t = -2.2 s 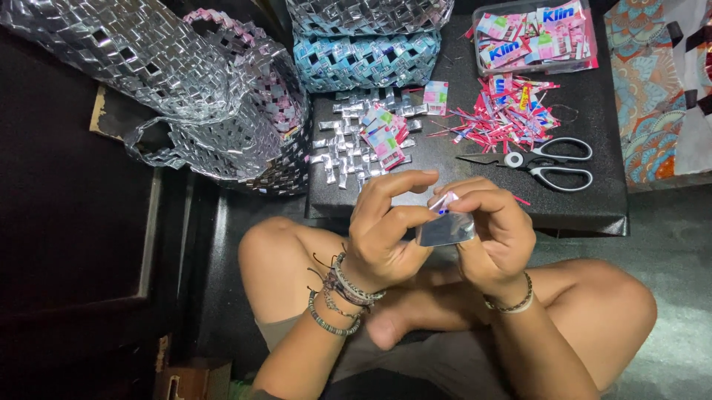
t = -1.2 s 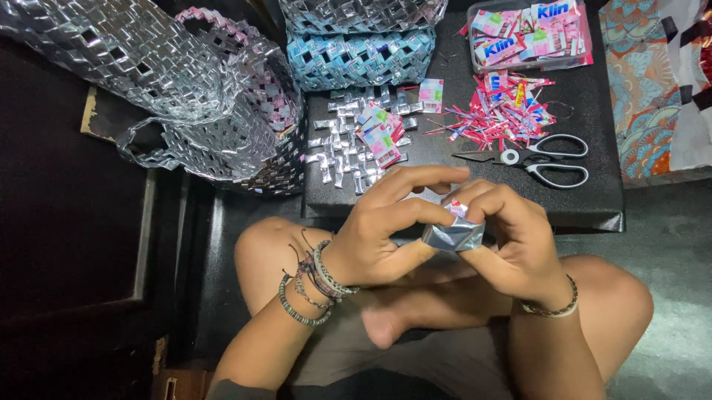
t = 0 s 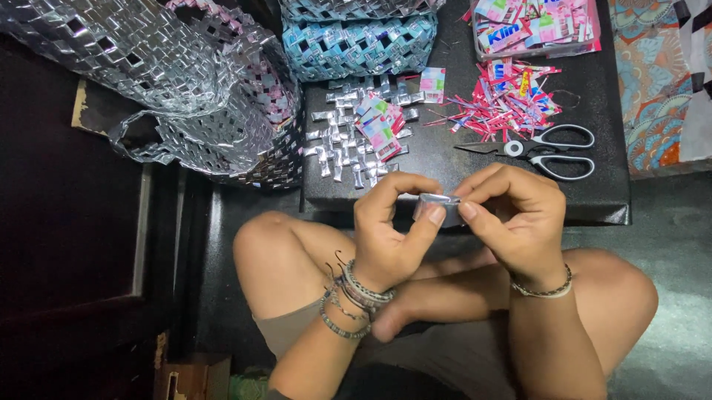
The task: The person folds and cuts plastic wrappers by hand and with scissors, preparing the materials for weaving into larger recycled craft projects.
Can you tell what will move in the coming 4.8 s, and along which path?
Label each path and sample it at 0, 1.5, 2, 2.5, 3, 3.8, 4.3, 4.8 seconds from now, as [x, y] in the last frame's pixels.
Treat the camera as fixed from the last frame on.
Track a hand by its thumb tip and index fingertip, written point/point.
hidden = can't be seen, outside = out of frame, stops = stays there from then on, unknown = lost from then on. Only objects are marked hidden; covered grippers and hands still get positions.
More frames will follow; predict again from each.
silver foil wrapper piece: [438, 207] [425, 178] [433, 178] [418, 184] [417, 193] [417, 199] [414, 199] [406, 197]
left hand: [440, 204]/[439, 191] [419, 184]/[411, 170] [441, 207]/[440, 198] [419, 198]/[385, 175] [413, 203]/[401, 192] [414, 207]/[412, 201] [402, 206]/[390, 188] [413, 201]/[391, 172]
right hand: [459, 208]/[466, 213] [446, 179]/[463, 159] [445, 201]/[455, 177] [433, 196]/[437, 182] [423, 191]/[430, 189] [424, 199]/[432, 202] [437, 194]/[431, 187] [420, 208]/[420, 179]

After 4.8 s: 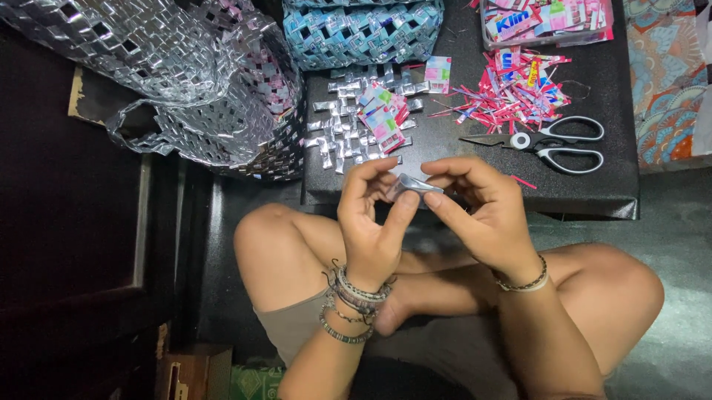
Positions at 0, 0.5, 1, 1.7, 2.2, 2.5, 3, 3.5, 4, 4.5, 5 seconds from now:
silver foil wrapper piece: [413, 187] [418, 185] [424, 187] [431, 189] [432, 189] [426, 189] [416, 188] [408, 181] [425, 184] [431, 197] [433, 202]
left hand: [419, 191]/[397, 160] [415, 181]/[416, 177] [418, 183]/[418, 183] [426, 186]/[426, 186] [424, 190]/[425, 185] [410, 185]/[417, 192] [395, 176]/[404, 192] [408, 185]/[411, 188] [421, 189]/[420, 191] [426, 195]/[426, 193] [415, 199]/[419, 193]
right hand: [427, 199]/[428, 168] [421, 199]/[422, 184] [425, 190]/[423, 187] [435, 184]/[433, 188] [440, 178]/[434, 187] [434, 183]/[430, 188] [420, 184]/[419, 188] [426, 185]/[419, 175] [435, 188]/[431, 170] [437, 197]/[432, 182] [456, 200]/[445, 188]

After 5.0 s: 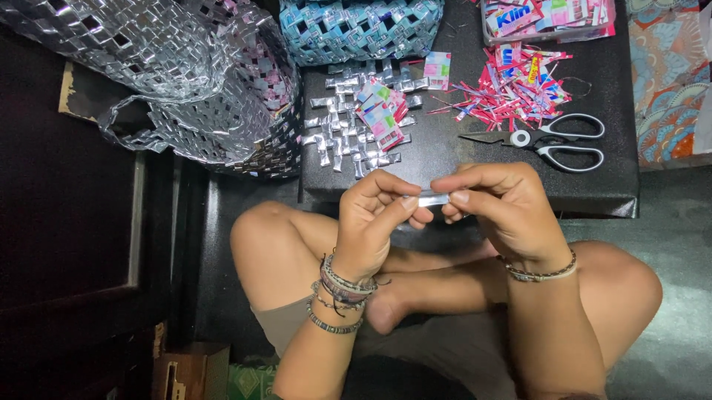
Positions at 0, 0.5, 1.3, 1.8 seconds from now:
left hand: [413, 197]/[417, 191] [413, 207]/[419, 209] [419, 196]/[427, 184] [420, 204]/[422, 195]
right hand: [454, 197]/[443, 186] [467, 204]/[457, 207] [447, 201]/[441, 170] [462, 203]/[444, 186]

